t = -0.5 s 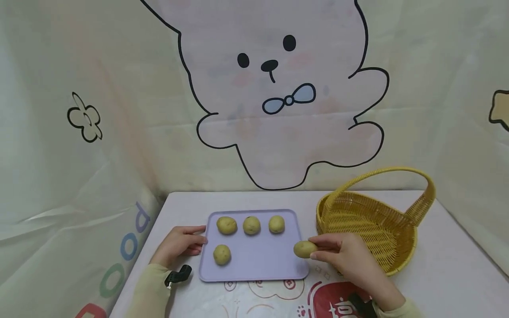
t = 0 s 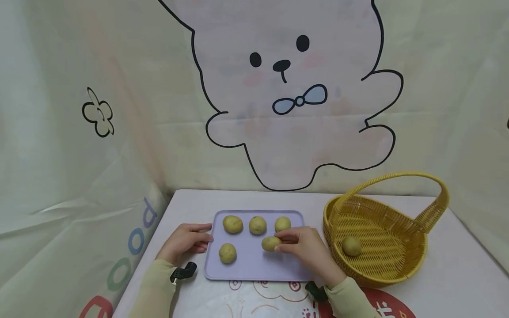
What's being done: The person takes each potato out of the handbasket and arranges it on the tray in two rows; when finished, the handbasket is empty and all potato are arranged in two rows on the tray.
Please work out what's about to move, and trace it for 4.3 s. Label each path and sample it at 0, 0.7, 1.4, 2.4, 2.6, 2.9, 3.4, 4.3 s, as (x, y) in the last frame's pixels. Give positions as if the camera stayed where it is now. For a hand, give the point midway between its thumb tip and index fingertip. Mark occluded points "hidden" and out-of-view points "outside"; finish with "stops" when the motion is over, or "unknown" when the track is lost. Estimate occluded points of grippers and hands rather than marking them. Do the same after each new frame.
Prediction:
oval yellow potato: (271, 244) (259, 248) (257, 249) (262, 257) stops
right hand: (279, 244) (265, 248) (264, 249) (306, 262) (330, 262) (355, 243) (358, 238) (354, 244)

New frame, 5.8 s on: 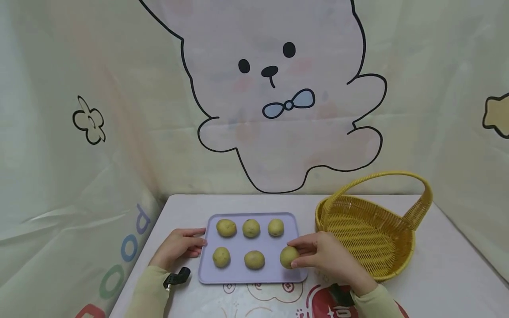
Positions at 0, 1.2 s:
round yellow potato: (289, 257) (280, 252)
right hand: (292, 257) (281, 252)

